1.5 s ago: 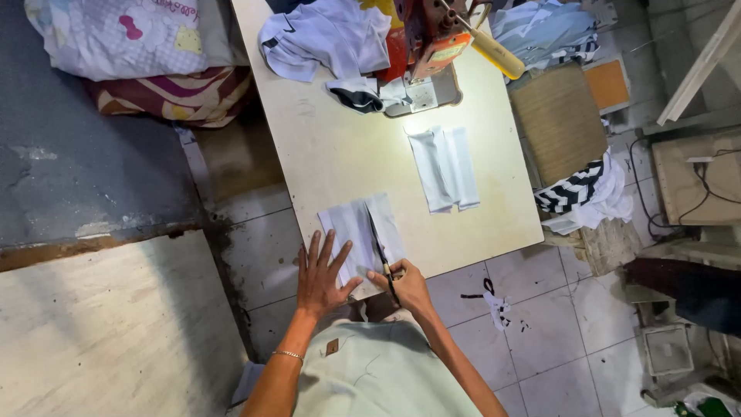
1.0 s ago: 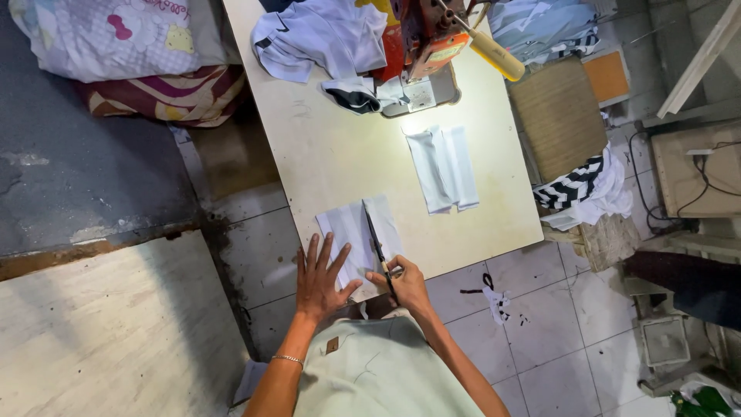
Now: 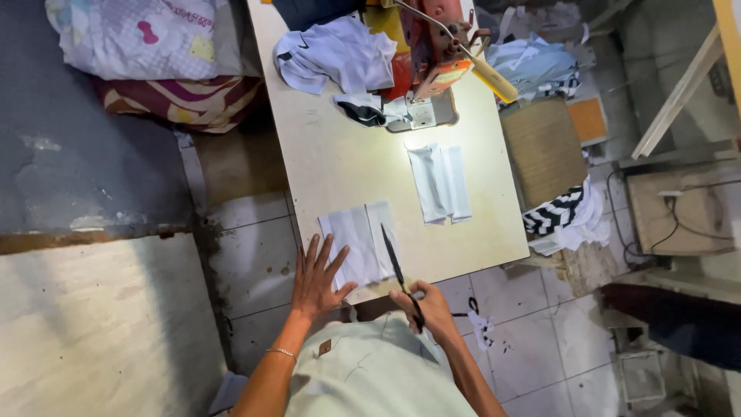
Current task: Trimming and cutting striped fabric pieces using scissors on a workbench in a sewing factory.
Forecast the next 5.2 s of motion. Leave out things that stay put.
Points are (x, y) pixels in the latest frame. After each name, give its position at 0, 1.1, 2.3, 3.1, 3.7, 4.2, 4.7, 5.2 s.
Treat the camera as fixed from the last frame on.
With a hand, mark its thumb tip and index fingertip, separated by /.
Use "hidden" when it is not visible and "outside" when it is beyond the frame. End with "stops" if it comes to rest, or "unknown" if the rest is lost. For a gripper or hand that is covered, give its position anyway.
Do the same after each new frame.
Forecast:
black-handled scissors: (401, 278) (413, 322) (405, 322) (396, 325) (396, 328) (397, 327) (402, 330) (380, 304)
left hand: (357, 283)/(349, 246) (351, 271)/(331, 237) (354, 271)/(350, 272) (354, 272)/(349, 272) (347, 267)/(339, 243) (356, 271)/(344, 240) (356, 274)/(349, 240) (358, 279)/(351, 244)
right hand: (390, 293)/(404, 297) (405, 335)/(410, 342) (397, 337)/(402, 338) (385, 341)/(395, 341) (384, 341)/(395, 340) (386, 343)/(396, 342) (397, 341)/(399, 345) (363, 333)/(386, 320)

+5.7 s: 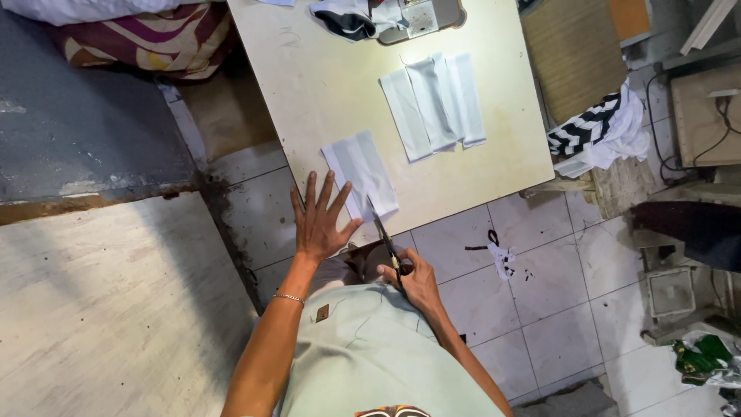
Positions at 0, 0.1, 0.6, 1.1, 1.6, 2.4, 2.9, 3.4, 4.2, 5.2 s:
black-handled scissors: (388, 243) (389, 244) (384, 239) (382, 232) (375, 218) (371, 206) (367, 199) (365, 194) (458, 275) (543, 258)
white fabric strip: hidden hidden hidden hidden hidden hidden hidden (368, 165) (370, 171) (353, 150)
left hand: (362, 219)/(350, 182) (363, 219)/(351, 182) (362, 219)/(350, 182) (363, 220)/(350, 182) (361, 201)/(340, 156) (361, 202)/(337, 154) (362, 202)/(334, 151) (360, 203)/(332, 150) (391, 221)/(387, 177) (449, 183)/(423, 146)
right hand: (377, 269)/(394, 263) (379, 270)/(395, 265) (369, 262)/(392, 254) (369, 255)/(386, 253) (361, 244)/(384, 243) (358, 230)/(383, 230) (369, 229)/(371, 221) (359, 218)/(368, 213) (449, 288)/(449, 294) (533, 273)/(531, 271)

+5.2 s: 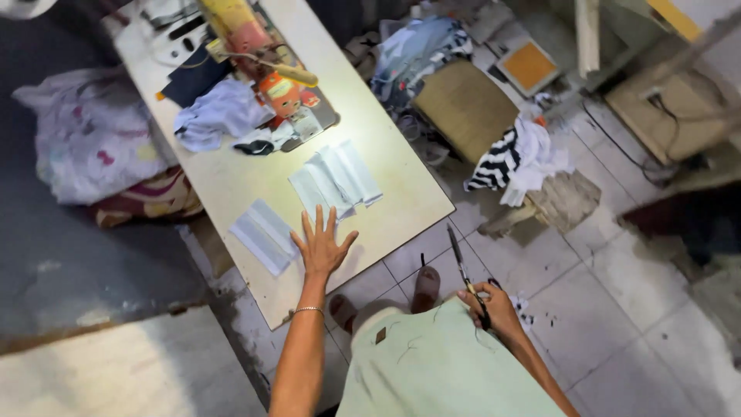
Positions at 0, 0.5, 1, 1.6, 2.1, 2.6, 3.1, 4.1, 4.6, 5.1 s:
black-handled scissors: (467, 278) (458, 263) (412, 244) (413, 249) (408, 217) (407, 192) (400, 198) (410, 234) (469, 225) hidden
small white fabric piece: (258, 243) (258, 243) (258, 243) (258, 243) (258, 243) (258, 243) (284, 213) (327, 203) (342, 81) (310, 57)
white fabric strip: (313, 195) (301, 216) (301, 216) (301, 216) (301, 216) (301, 216) (306, 204) (322, 200) (340, 79) (309, 53)
white fabric strip: (276, 229) (276, 229) (276, 229) (276, 229) (276, 229) (276, 229) (295, 207) hidden hidden hidden
bunch of white fabric strips: (345, 176) (345, 176) (345, 176) (345, 176) (345, 176) (345, 176) (345, 176) (326, 193) (341, 78) (311, 58)
black and white fabric strip: (257, 145) (257, 145) (257, 145) (265, 144) (241, 184) (264, 201) (271, 199) (322, 208) (353, 94) (316, 73)
left hand: (358, 233)/(333, 210) (317, 250)/(285, 237) (368, 219)/(342, 192) (288, 159)/(281, 162) (221, 205)/(229, 213) (222, 190)/(237, 191) (324, 195)/(283, 189) (324, 197)/(316, 188) (347, 78)/(328, 77) (369, 75)/(343, 57)
right hand: (458, 294)/(465, 294) (451, 276)/(458, 281) (398, 257)/(411, 265) (397, 260)/(412, 268) (386, 234)/(407, 233) (394, 220)/(416, 208) (391, 224)/(409, 210) (402, 252)/(413, 247) (458, 234)/(467, 229) unknown

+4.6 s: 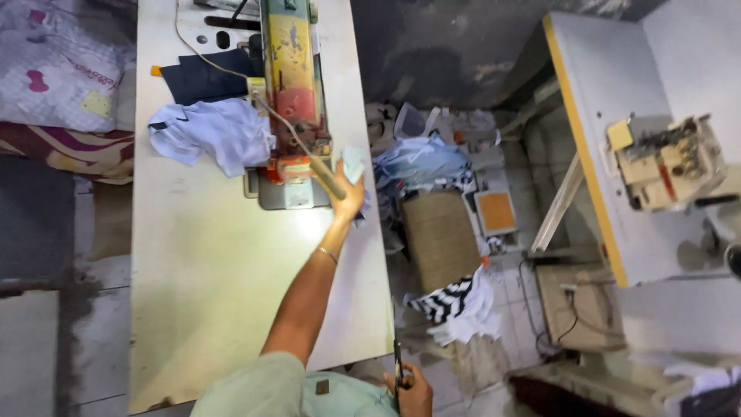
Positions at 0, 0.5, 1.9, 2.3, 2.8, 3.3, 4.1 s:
black-handled scissors: (398, 368) hidden (340, 222) stops
small white fabric piece: (353, 174) (338, 136) hidden hidden hidden hidden hidden
white fabric strip: (353, 174) (336, 136) hidden hidden hidden hidden hidden
bunch of white fabric strips: (353, 169) (335, 136) hidden hidden hidden hidden hidden
black and white fabric strip: (357, 191) (337, 154) hidden hidden hidden hidden hidden
large pale striped fabric panel: (214, 134) (214, 134) (191, 217) (278, 330) (347, 351) (224, 335) (243, 281)
left hand: (359, 174)/(342, 160) (379, 180)/(367, 154) (204, 286)/(199, 287) (283, 342)/(283, 308) (286, 388)/(285, 367) outside (266, 290)/(246, 243)

